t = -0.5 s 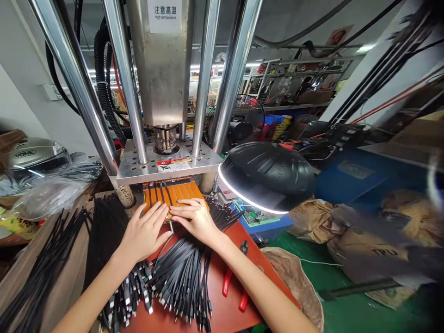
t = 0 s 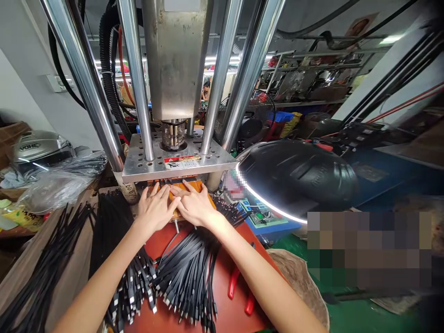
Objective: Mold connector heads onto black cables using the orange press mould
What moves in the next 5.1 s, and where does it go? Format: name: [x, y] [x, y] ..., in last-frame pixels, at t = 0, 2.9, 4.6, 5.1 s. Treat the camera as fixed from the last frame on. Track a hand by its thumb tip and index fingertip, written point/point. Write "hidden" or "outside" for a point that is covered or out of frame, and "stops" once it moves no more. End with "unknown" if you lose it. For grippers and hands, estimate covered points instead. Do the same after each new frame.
flat black cable: hidden [150, 194] [166, 196] [186, 195]
flat black cable: hidden [186, 223] [186, 190] [187, 190]
left hand: [176, 198]/[171, 189] [149, 211]/[155, 207] [170, 210]/[173, 210] [188, 224]/[196, 208]
right hand: [174, 199]/[169, 189] [174, 237]/[179, 238] [183, 190]/[194, 204] unknown

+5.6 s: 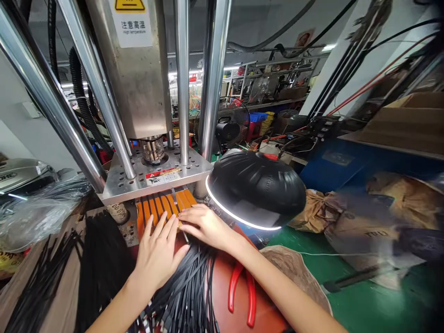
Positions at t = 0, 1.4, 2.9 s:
left hand: [186, 242]/[181, 219] [107, 219]/[102, 229] [120, 243]/[119, 232]
right hand: [182, 230]/[175, 220] [212, 217]/[214, 234] [150, 222]/[160, 237]

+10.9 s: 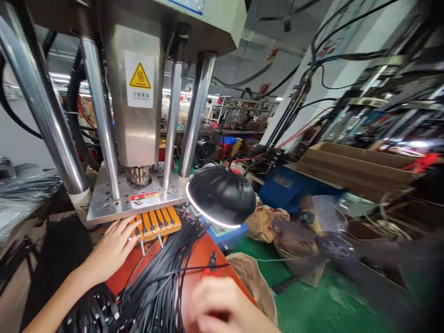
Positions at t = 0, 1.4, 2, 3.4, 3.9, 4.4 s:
flat black cable: hidden hidden hidden hidden [117, 217] [119, 226]
left hand: [134, 237]/[140, 222] [136, 237]/[140, 221] [135, 237]/[141, 223] [133, 238]/[140, 223] [129, 235]/[135, 220] [118, 208]/[121, 205]
right hand: [190, 292]/[184, 289] [169, 298]/[157, 275] [153, 298]/[141, 291] [170, 231]/[167, 212] [178, 221]/[171, 213] unknown

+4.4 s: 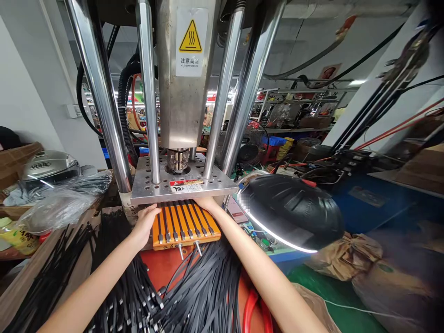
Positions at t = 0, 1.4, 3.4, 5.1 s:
flat black cable: hidden hidden [146, 222] [153, 235]
flat black cable: hidden hidden [171, 264] [160, 235]
left hand: [157, 207]/[160, 205] [78, 267]/[52, 282] [151, 234]/[151, 226] [154, 277]/[154, 273]

